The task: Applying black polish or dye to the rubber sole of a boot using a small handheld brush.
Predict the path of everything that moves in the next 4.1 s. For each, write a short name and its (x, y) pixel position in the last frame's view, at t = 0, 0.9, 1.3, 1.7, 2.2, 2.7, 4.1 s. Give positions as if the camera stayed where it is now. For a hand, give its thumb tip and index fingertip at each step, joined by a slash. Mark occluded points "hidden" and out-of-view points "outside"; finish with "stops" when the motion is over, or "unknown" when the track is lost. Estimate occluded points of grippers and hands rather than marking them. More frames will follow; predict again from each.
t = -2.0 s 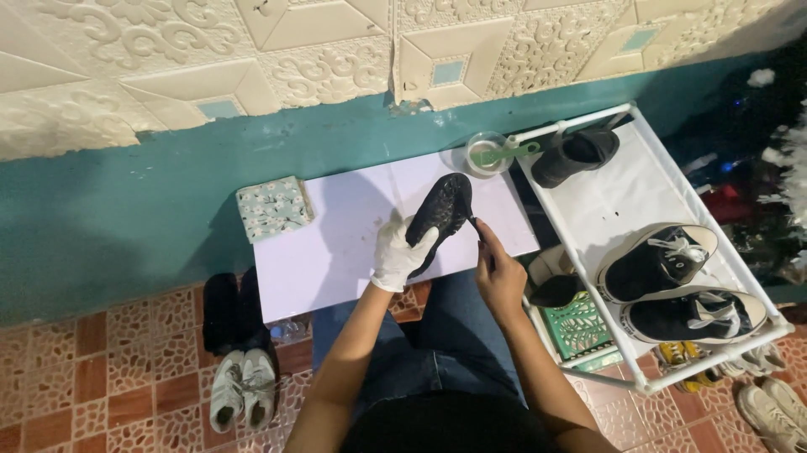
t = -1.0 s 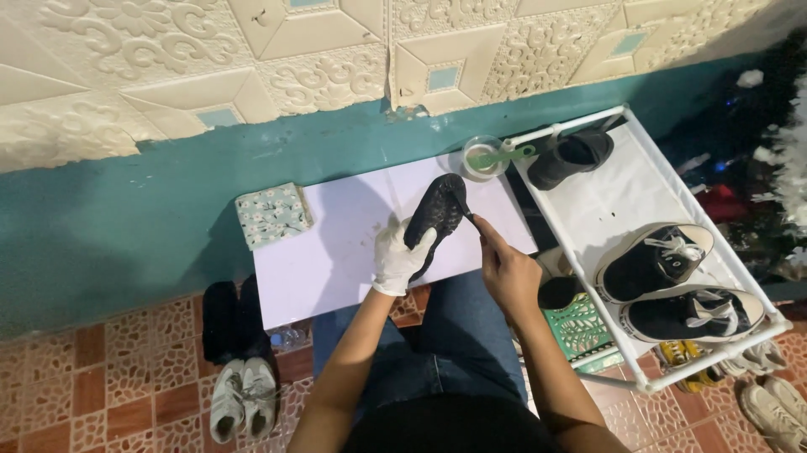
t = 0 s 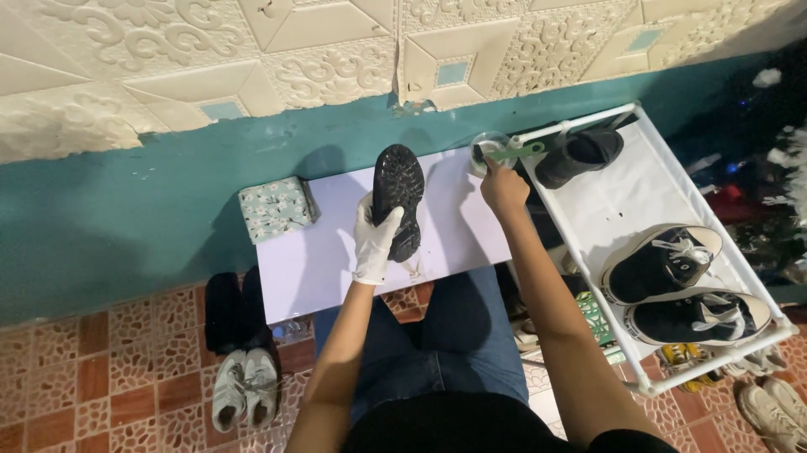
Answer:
black ankle boot: (398, 198) (409, 209) (421, 209) (420, 208) (424, 208) (425, 210) (397, 204)
small black brush: (487, 167) (472, 209) (457, 224) (457, 224) (462, 221) (460, 221) (439, 224)
left hand: (406, 205)/(384, 191) (418, 210)/(398, 200) (429, 220)/(401, 207) (433, 220)/(408, 208) (435, 223)/(412, 210) (439, 229)/(414, 213) (405, 204)/(387, 202)
right hand: (490, 172)/(486, 161) (477, 226)/(474, 207) (468, 240)/(463, 223) (467, 239)/(463, 222) (476, 238)/(472, 221) (476, 240)/(471, 222) (453, 241)/(449, 228)

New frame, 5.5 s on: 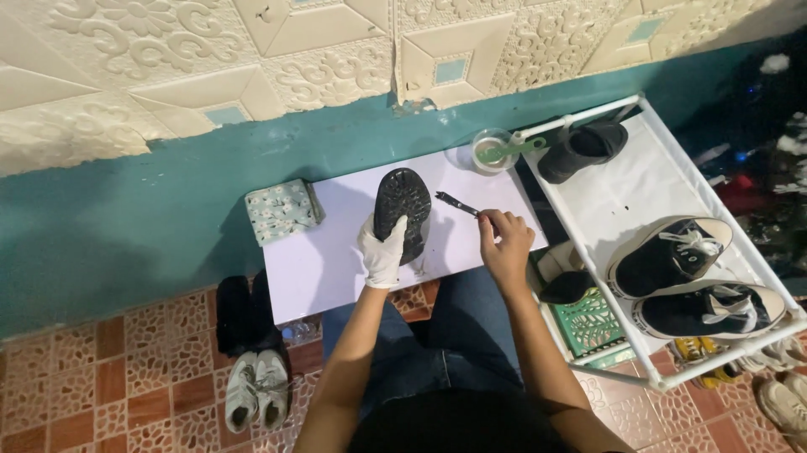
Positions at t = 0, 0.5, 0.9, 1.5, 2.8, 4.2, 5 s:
black ankle boot: (403, 211) (413, 214) (418, 215) (423, 215) (416, 213) (429, 213) (422, 215)
small black brush: (467, 208) (465, 220) (468, 224) (462, 226) (486, 213) (473, 219) (480, 212)
left hand: (413, 217)/(393, 214) (421, 221)/(405, 216) (425, 222)/(410, 218) (428, 223)/(413, 218) (425, 217)/(411, 214) (433, 228)/(415, 218) (426, 231)/(412, 221)
right hand: (481, 217)/(478, 217) (472, 220)/(489, 219) (473, 224)/(490, 223) (466, 227)/(485, 225) (493, 213)/(510, 217) (478, 218)/(494, 219) (487, 213)/(503, 212)

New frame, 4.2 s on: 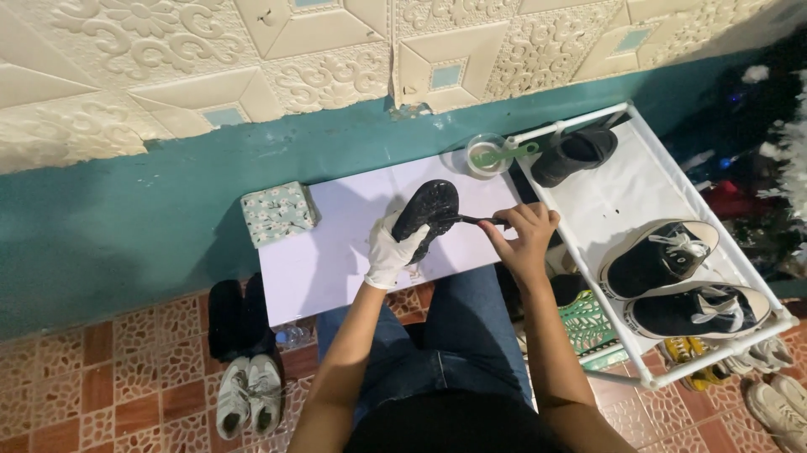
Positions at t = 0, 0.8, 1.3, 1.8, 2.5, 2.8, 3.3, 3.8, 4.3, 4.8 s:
small black brush: (472, 220) (479, 213) (484, 215) (489, 213) (484, 222) (491, 222) (489, 215) (448, 235) (438, 243) (446, 246)
right hand: (477, 219)/(493, 220) (486, 214)/(501, 213) (489, 213)/(507, 213) (495, 212)/(511, 211) (490, 219)/(508, 219) (497, 218)/(514, 218) (493, 213)/(506, 216) (450, 249)/(440, 258) (444, 253)/(440, 275) (451, 254)/(447, 276)

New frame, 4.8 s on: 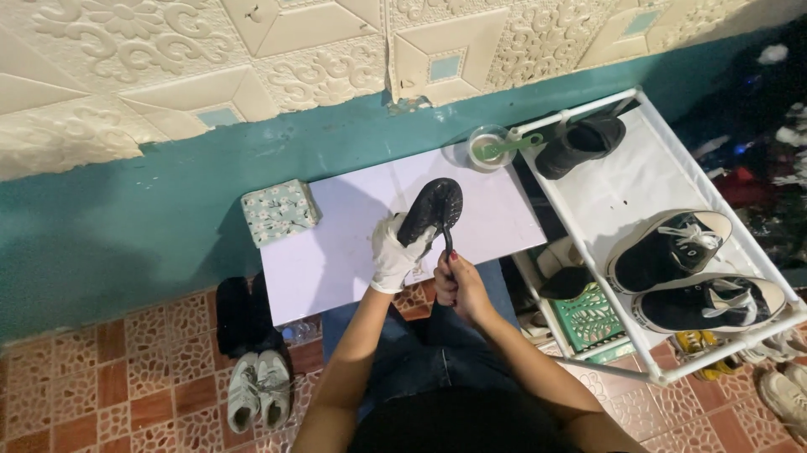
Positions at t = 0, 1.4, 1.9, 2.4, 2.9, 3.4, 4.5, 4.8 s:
black ankle boot: (431, 213) (414, 217) (420, 216) (418, 211) (416, 210) (421, 213) stops
small black brush: (448, 242) (434, 239) (436, 231) (428, 237) (425, 246) (427, 254) (423, 263) (437, 235)
left hand: (435, 228)/(415, 225) (410, 220)/(405, 222) (415, 219)/(411, 222) (407, 213)/(406, 213) (404, 210)/(407, 212) (413, 213)/(411, 222) (418, 214)/(411, 209) (416, 213)/(411, 211)
right hand: (453, 250)/(449, 272) (440, 241)/(430, 272) (444, 236)/(433, 266) (432, 237)/(429, 268) (429, 245)/(427, 276) (430, 256)/(428, 286) (426, 263)/(417, 290) (443, 239)/(431, 264)

